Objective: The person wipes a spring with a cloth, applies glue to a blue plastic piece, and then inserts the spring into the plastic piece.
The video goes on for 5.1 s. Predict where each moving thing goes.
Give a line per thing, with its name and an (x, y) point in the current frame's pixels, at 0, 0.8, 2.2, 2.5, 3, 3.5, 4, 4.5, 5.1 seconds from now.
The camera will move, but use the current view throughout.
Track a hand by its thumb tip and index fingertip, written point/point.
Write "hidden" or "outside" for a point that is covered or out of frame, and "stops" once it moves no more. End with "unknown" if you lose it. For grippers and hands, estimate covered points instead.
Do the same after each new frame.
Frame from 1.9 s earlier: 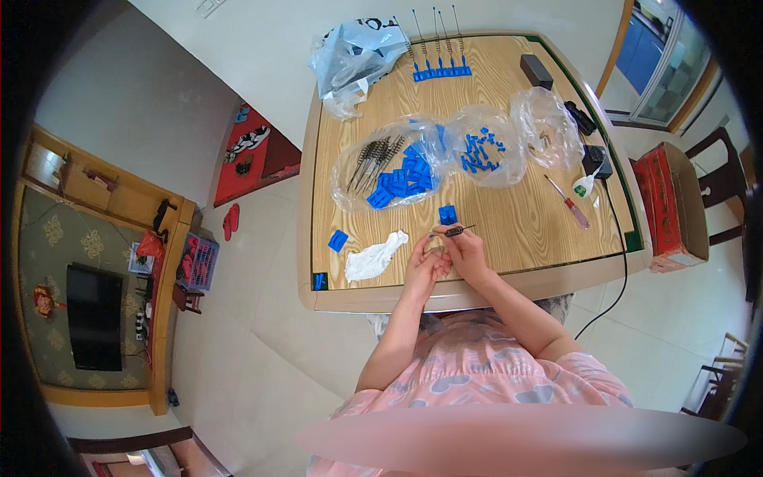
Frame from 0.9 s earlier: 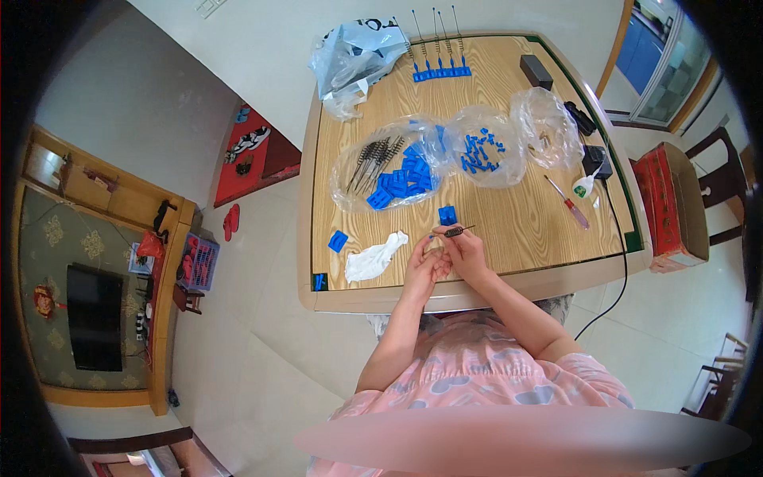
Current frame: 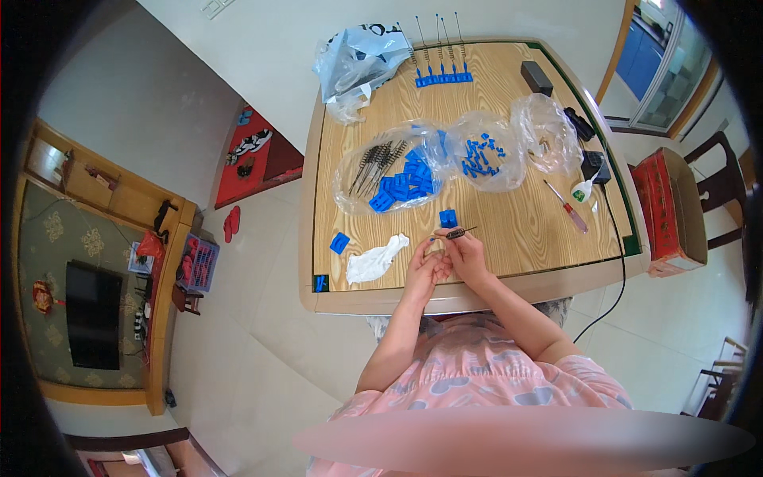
metal rod with black coil spring: (457, 234) (450, 200) (450, 162) (455, 164) (464, 159) (461, 149) (453, 159) (418, 227) (431, 233)
tiny blue plastic tip: (432, 240) (423, 224) (416, 223) (415, 226) (416, 227) (421, 226) (426, 234) (465, 236) (507, 239)
left hand: (438, 252)/(434, 239) (425, 234)/(421, 222) (420, 224)/(412, 219) (418, 226)/(411, 222) (416, 228)/(411, 222) (419, 230)/(418, 225) (429, 241)/(424, 231) (393, 227)/(395, 217) (393, 232)/(400, 234)
right hand: (449, 241)/(440, 233) (438, 219)/(428, 208) (428, 200)/(420, 195) (433, 198)/(420, 195) (439, 193)/(423, 189) (439, 185)/(426, 183) (437, 192)/(425, 191) (438, 238)/(440, 230) (478, 214)/(464, 207)

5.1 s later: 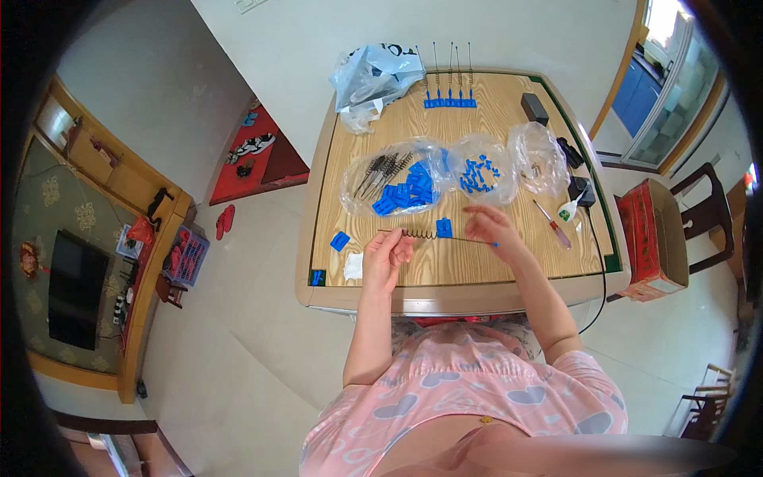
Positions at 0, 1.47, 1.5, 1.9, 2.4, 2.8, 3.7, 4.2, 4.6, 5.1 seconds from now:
metal rod with black coil spring: (427, 235) (518, 237) (519, 237) (518, 238) (514, 237) (502, 238) (490, 238) (488, 240) (478, 242) (476, 243)
tiny blue plastic tip: (495, 244) (562, 232) (563, 234) (565, 232) (561, 231) (549, 233) (537, 232) (534, 232) (528, 235) (527, 230)
left hand: (393, 231)/(399, 234) (458, 196)/(457, 192) (465, 191)/(464, 188) (479, 183)/(476, 180) (477, 178)/(476, 173) (441, 252)/(445, 246) (437, 250)/(441, 245) (442, 251)/(444, 247) (449, 253)/(450, 248) (451, 255)/(451, 248)
right hand: (470, 222)/(458, 215) (526, 229)/(515, 231) (524, 230)/(513, 233) (520, 232)/(509, 236) (517, 232)/(506, 235) (509, 233)/(498, 235) (502, 234)/(491, 236) (497, 236)/(485, 238) (487, 239)/(475, 240) (487, 239)/(475, 242)

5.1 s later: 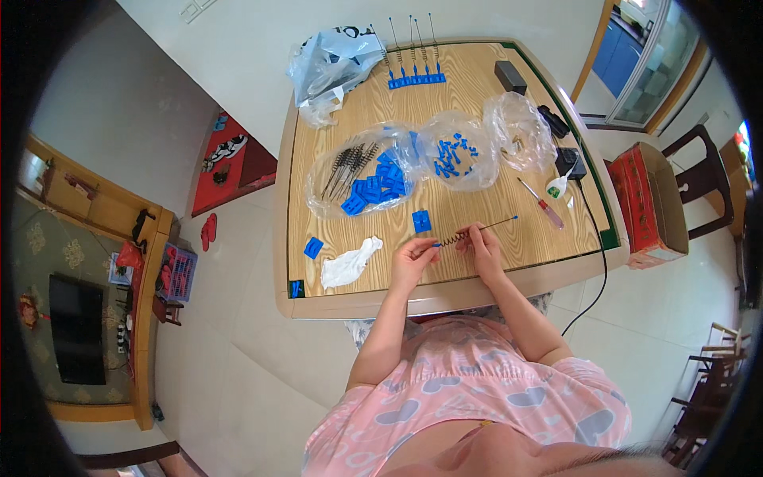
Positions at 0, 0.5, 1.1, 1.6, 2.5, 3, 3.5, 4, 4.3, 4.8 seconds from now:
metal rod with black coil spring: (459, 237) (459, 237) (461, 243) (486, 219) stops
white cloth: (349, 265) (349, 265) (349, 265) (349, 265) (368, 260) stops
tiny blue plastic tip: (515, 217) (515, 217) (513, 236) (532, 247) (518, 259) stops
small blue plastic sleeve: (436, 244) (436, 245) (435, 246) (465, 209) (474, 200) stops
left hand: (435, 248)/(434, 239) (436, 248)/(435, 241) (434, 247)/(433, 237) (432, 252)/(431, 252) (397, 265)/(390, 251) (377, 257)/(383, 251) (391, 260)/(394, 251) (397, 265)/(394, 253) (397, 261)/(393, 249) (397, 260)/(392, 247)
right hand: (472, 227)/(460, 232) (471, 226)/(458, 231) (482, 232)/(469, 236) (509, 224)/(495, 220) (410, 260)/(403, 245) (405, 261)/(407, 255) (400, 263)/(398, 254) (401, 256)/(395, 245) stops

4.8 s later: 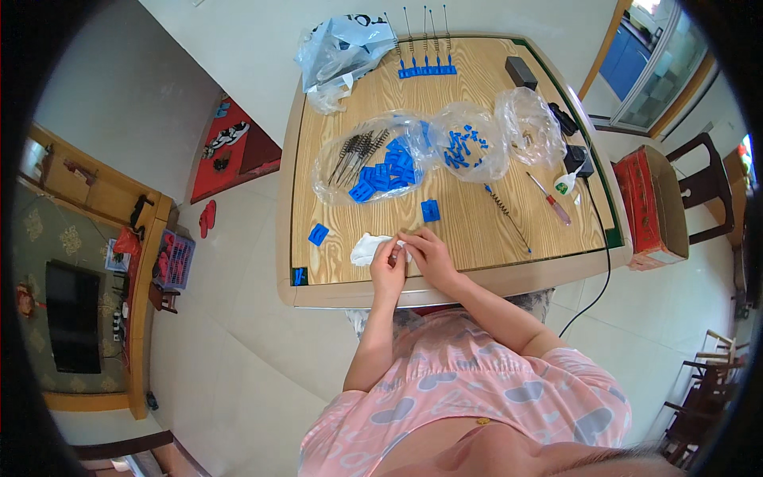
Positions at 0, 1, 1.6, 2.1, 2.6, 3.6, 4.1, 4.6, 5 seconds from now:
left hand: (403, 250)/(399, 236) (400, 246)/(397, 249) (397, 246)/(398, 246) (399, 245)/(399, 247) (398, 248)/(397, 248) (391, 244)/(395, 249) (377, 242)/(391, 243) (397, 246)/(401, 239) (398, 247)/(391, 229)

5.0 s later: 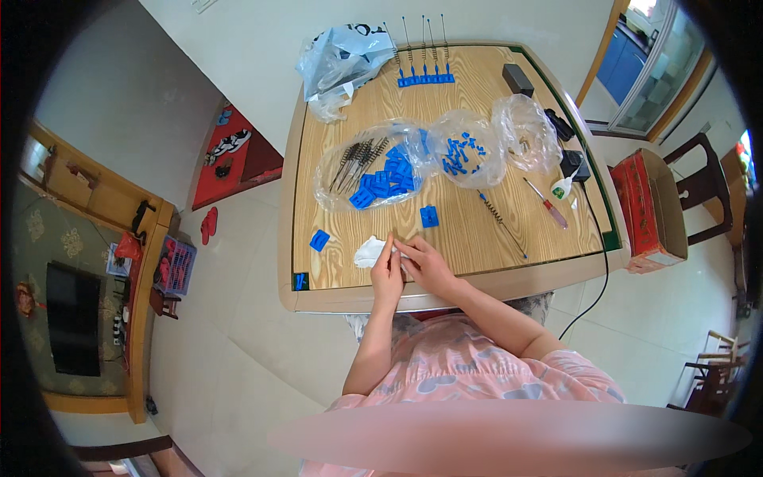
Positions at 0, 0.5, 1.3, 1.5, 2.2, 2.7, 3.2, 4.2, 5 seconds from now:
white cloth: (372, 252) (374, 252) (376, 248) (379, 248) (377, 248) (393, 255) (377, 250) stops
left hand: (397, 253)/(390, 235) (398, 254)/(399, 250) (400, 258)/(399, 250) (399, 257)/(396, 259) (400, 257)/(392, 252) (370, 247)/(373, 234) (390, 260)/(390, 250) (394, 258)/(392, 251) (400, 259)/(393, 260)
right hand: (405, 261)/(396, 243) (406, 258)/(409, 255) (408, 257)/(410, 254) (409, 256)/(411, 253) (410, 256)/(405, 248) (412, 252)/(406, 242) (406, 256)/(406, 251) stops

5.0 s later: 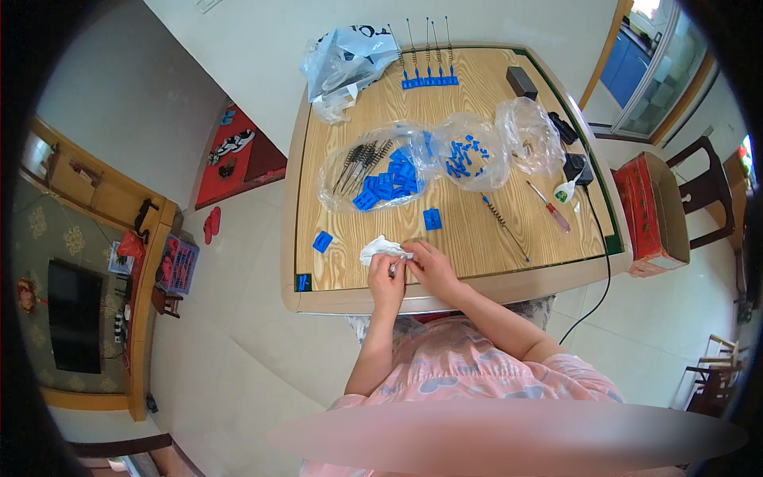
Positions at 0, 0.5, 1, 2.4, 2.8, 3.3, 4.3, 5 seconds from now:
white cloth: (383, 249) (383, 250) (382, 250) (365, 249) stops
left hand: (404, 260)/(397, 261) (403, 260)/(396, 252) (387, 259)/(381, 261) (386, 249)/(391, 245) (390, 251)/(393, 243) (390, 252)/(391, 251) (398, 255)/(392, 252) (369, 249)/(382, 274)

